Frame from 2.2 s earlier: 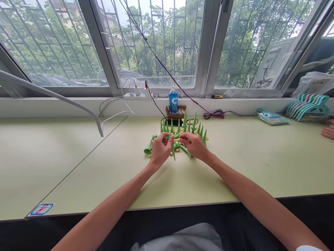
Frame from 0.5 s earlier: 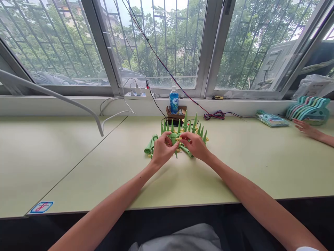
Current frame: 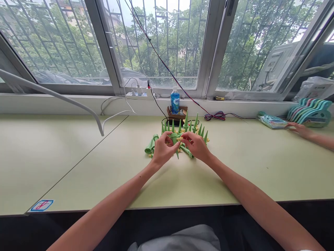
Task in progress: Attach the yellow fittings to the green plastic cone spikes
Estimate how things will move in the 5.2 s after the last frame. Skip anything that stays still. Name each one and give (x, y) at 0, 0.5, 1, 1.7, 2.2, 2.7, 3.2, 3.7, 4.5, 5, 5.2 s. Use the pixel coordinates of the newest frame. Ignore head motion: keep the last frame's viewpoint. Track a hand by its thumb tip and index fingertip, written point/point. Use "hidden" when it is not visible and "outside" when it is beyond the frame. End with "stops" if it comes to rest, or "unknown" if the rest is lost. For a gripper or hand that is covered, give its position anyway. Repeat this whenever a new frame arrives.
right hand: (182, 139)/(181, 139) (182, 139)/(181, 140) (182, 139)/(183, 144) (182, 138)/(183, 144) (181, 140)/(182, 143) (183, 138)/(188, 147) (181, 142)/(181, 142) (182, 139)/(186, 147) (181, 141)/(182, 143) (183, 138)/(187, 147) (183, 138)/(186, 147)

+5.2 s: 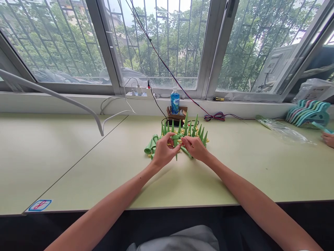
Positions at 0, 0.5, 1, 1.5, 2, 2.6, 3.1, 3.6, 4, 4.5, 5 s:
right hand: (183, 139)/(186, 148) (181, 141)/(182, 143) (183, 138)/(187, 147) (181, 142)/(182, 143) (183, 139)/(188, 147) (181, 141)/(183, 144) (183, 140)/(189, 146) (181, 141)/(182, 142) (182, 141)/(182, 143) (182, 140)/(183, 145) (181, 140)/(182, 142)

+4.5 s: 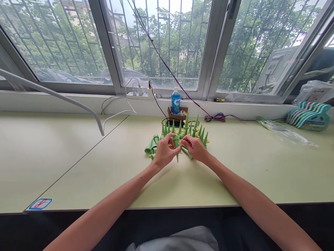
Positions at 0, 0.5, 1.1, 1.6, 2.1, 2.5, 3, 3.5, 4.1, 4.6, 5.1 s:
green plastic cone spike: (176, 145) (175, 144) (176, 145) (176, 145) (176, 145) (176, 145) (177, 144) (180, 143) (181, 139) stops
left hand: (181, 146)/(178, 138) (181, 143)/(176, 136) (181, 145)/(177, 137) (180, 146)/(177, 137) (181, 146)/(177, 138) (181, 146)/(177, 138) (183, 144)/(179, 135) (183, 146)/(182, 139) (183, 144)/(185, 143) (182, 146)/(184, 146) (182, 147)/(185, 147)
right hand: (183, 141)/(183, 145) (182, 141)/(182, 143) (183, 141)/(184, 146) (183, 142)/(186, 147) (183, 141)/(187, 148) (183, 140)/(187, 148) (184, 138)/(189, 146) (187, 135)/(192, 145) (185, 136)/(190, 146) (184, 138)/(188, 148) (183, 139)/(188, 149)

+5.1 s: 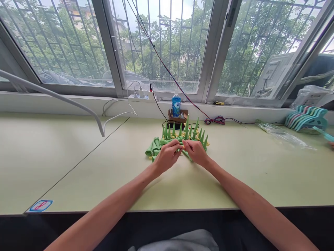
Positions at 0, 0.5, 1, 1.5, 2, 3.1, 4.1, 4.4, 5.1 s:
green plastic cone spike: (181, 142) (179, 144) (184, 147) (185, 147) (181, 145) (183, 150) (170, 123) stops
left hand: (182, 149)/(185, 150) (181, 147)/(181, 150) (180, 149)/(178, 144) (178, 150)/(180, 144) (178, 149)/(182, 146) (191, 164)/(187, 171) (192, 166)/(188, 173) stops
right hand: (184, 142)/(189, 151) (183, 142)/(184, 148) (179, 147)/(178, 146) (179, 146)/(181, 148) (181, 146)/(182, 148) (182, 140)/(182, 142) (169, 115)/(170, 119) (170, 117)/(171, 121) (173, 122)/(174, 118)

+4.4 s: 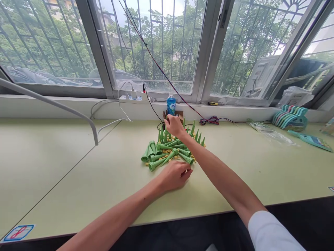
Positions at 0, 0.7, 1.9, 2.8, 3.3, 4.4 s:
green plastic cone spike: (170, 156) (170, 156) (170, 156) (167, 152) (172, 142) (165, 152)
left hand: (190, 171)/(186, 177) (191, 171)/(186, 179) (192, 172)/(186, 179) (190, 171)/(184, 178) (186, 159)/(184, 166) (162, 138)/(163, 142)
right hand: (165, 120)/(167, 124) (169, 125)/(170, 121) (171, 150)/(174, 151) (170, 145)/(169, 149) (177, 136)/(173, 136) (170, 150)/(174, 153)

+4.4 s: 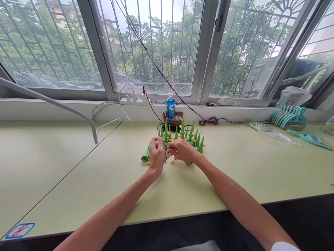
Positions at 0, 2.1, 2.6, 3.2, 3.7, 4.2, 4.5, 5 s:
green plastic cone spike: (164, 151) (177, 165) (172, 153) (174, 158) (176, 162) (177, 161) (179, 165) (177, 165)
left hand: (162, 138)/(163, 142) (168, 144)/(167, 149) (158, 120)/(159, 118) (154, 125)/(158, 123) (162, 143)/(167, 143) (169, 152)/(174, 151) (174, 156)/(176, 158) (176, 155)/(178, 153)
right hand: (170, 150)/(173, 153) (168, 152)/(174, 155) (158, 164)/(165, 169) (160, 160)/(167, 165) (172, 145)/(174, 150) (173, 149)/(173, 151) (176, 155)/(175, 156) (177, 153)/(175, 155)

